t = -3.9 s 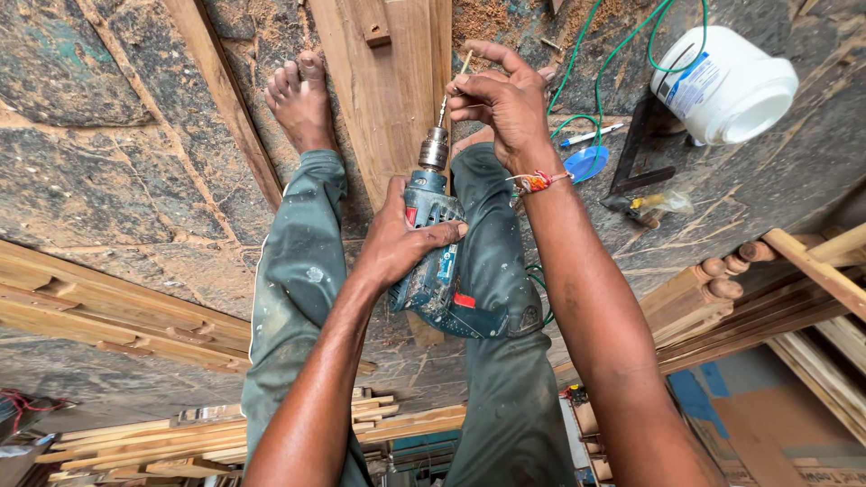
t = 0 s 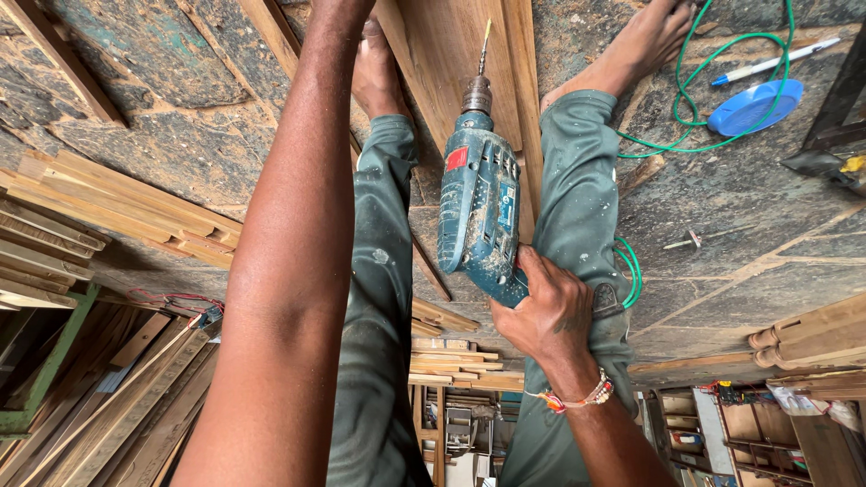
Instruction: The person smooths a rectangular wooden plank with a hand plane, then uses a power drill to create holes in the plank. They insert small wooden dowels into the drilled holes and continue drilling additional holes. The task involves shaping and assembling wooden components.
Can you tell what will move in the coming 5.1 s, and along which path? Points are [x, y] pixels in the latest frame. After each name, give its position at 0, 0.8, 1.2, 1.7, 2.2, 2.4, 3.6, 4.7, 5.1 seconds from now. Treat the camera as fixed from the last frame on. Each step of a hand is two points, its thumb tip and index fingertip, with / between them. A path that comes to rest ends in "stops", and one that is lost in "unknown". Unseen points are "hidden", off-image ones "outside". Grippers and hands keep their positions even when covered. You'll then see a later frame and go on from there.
teal power drill: [480, 203] [488, 199] [506, 187] [517, 184] [467, 100] [469, 84] [437, 56] [459, 39] [447, 48]
right hand: [499, 283]/[511, 259] [516, 285]/[535, 238] [538, 270]/[553, 228] [541, 269]/[558, 248] [486, 225]/[509, 191] [483, 209]/[505, 174] [471, 187]/[487, 147] [447, 171]/[492, 129] [445, 169]/[470, 139]

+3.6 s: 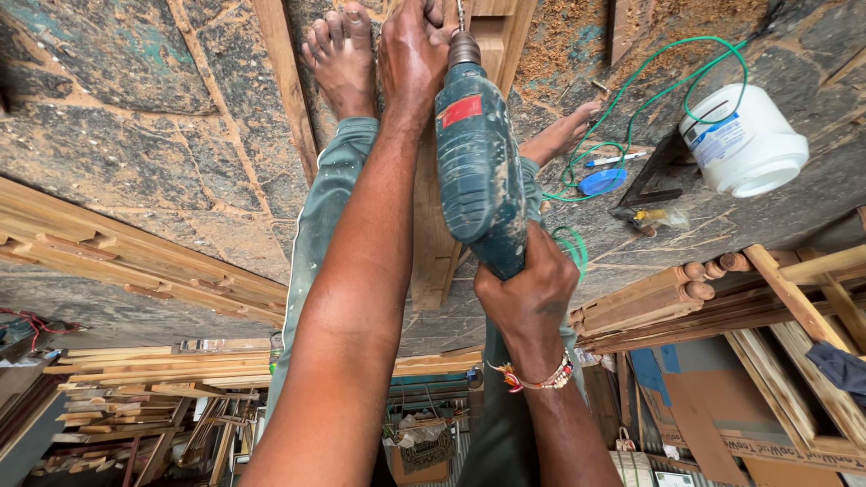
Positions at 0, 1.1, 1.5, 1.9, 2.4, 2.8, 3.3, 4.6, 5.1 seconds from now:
teal power drill: [476, 162] [496, 160] [487, 163] [480, 164] [474, 164] [469, 168] [466, 169] [548, 125] [541, 86]
small wooden block with holes: [449, 20] [449, 40] [449, 40] [449, 40] [449, 40] [449, 40] [449, 40] [449, 40] [429, 35]
left hand: [442, 29]/[430, 18] [495, 96]/[544, 115] [484, 108]/[503, 106] [434, 22]/[455, 41] outside/[447, 6] outside/[445, 13] [438, 1]/[440, 11] [514, 29]/[498, 32] [408, 21]/[367, 5]
right hand: [493, 251]/[509, 229] [477, 239]/[510, 216] [478, 239]/[498, 222] [479, 248]/[498, 229] [481, 252]/[500, 243] [463, 247]/[515, 207] [470, 253]/[504, 202] [515, 152]/[573, 119] [518, 81]/[566, 67]

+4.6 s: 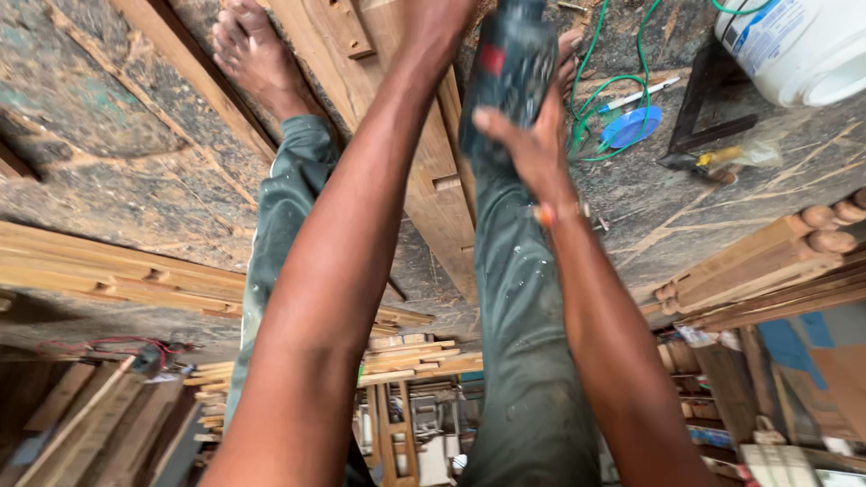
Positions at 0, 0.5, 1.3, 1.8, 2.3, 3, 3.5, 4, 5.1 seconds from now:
teal power drill: [510, 74] [509, 30] [528, 53] stops
small wooden block with holes: [344, 24] [321, 7] [376, 39] [316, 71] [421, 190] [455, 192] [443, 191] [442, 190] [439, 185]
left hand: outside [329, 0]/outside [358, 32]/[330, 9] [307, 94]/[268, 80] [400, 191]/[376, 163] [429, 189]/[438, 169] [425, 184]/[441, 163] [428, 182]/[448, 162] [411, 178]/[428, 155]
right hand: [482, 117]/[550, 59] [481, 33]/outside [568, 155]/[596, 134] [691, 140]/[751, 121] [733, 111]/[769, 109] [615, 230]/[594, 150] [473, 285]/[462, 187] [474, 279]/[472, 179] [760, 113]/[858, 64]

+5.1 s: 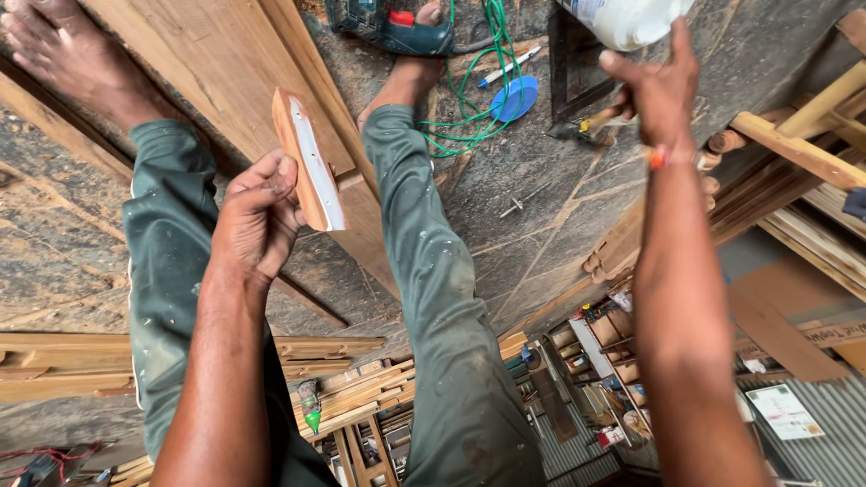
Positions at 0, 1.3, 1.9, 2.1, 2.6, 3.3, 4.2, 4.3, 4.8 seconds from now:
teal power drill: [386, 24] [386, 24] [386, 24] [386, 24] [386, 24] [386, 24] [376, 18] [368, 14] [369, 20]
left hand: [289, 167]/[306, 143] [294, 164]/[310, 141] [282, 160]/[300, 135] [290, 162]/[307, 136] [294, 168]/[311, 136] [284, 168]/[303, 143] [200, 11]/outside [200, 11]/outside outside
right hand: [607, 63]/[670, 12] [387, 270]/[349, 184] [375, 280]/[344, 186] [381, 269]/[353, 181] [416, 266]/[372, 186] [510, 50]/[591, 38] [404, 49]/outside [404, 50]/outside [424, 109]/[423, 50]

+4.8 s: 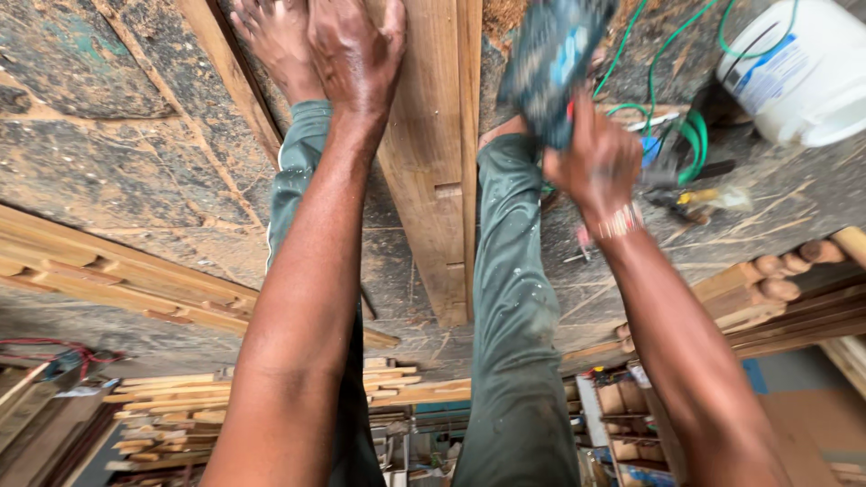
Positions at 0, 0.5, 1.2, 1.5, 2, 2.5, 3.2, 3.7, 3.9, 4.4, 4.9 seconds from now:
teal power drill: [555, 65] [453, 253] [435, 209] [456, 164] [476, 72] [481, 57] [416, 92] [380, 83] [392, 67] [371, 38] [366, 39]
small wooden block with holes: hidden [407, 21] [423, 7] outside outside outside outside outside outside outside outside
left hand: outside [418, 21]/[380, 7] [412, 35]/[395, 13] [419, 23]/[399, 6] outside outside outside outside outside outside outside
right hand: [556, 151]/[581, 99] [499, 369]/[493, 308] [480, 343]/[474, 304] [491, 317]/[497, 282] [524, 286]/[520, 191] [537, 285]/[533, 169] [471, 216]/[490, 217] [456, 205]/[470, 197] [466, 204]/[485, 203] [476, 178]/[510, 164] [474, 171]/[508, 158]

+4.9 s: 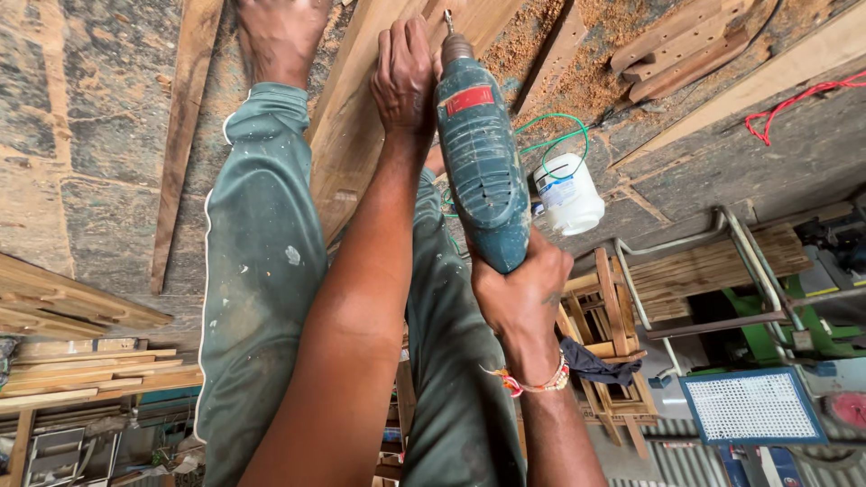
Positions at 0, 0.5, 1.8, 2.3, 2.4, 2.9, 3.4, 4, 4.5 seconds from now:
teal power drill: [480, 156] [475, 153] [460, 153] [463, 153] [459, 154] [453, 162] [413, 193] [401, 182] [406, 185]
small wooden block with holes: [440, 16] [438, 18] [433, 22] [429, 25] [428, 24] [398, 32] hidden hidden hidden
left hand: [433, 52]/[413, 20] [433, 44]/[415, 26] [418, 41]/[400, 20] [423, 47]/[407, 31] [416, 46]/[403, 23] [388, 64]/[374, 28] [361, 42]/[328, 30] [327, 16]/outside [331, 18]/outside
right hand: [477, 234]/[493, 231] [477, 235]/[488, 217] [467, 242]/[480, 212] [468, 236]/[484, 209] [465, 235]/[482, 209] [442, 243]/[461, 236] [385, 254]/[400, 250] [377, 247]/[390, 242] [384, 246]/[397, 241]

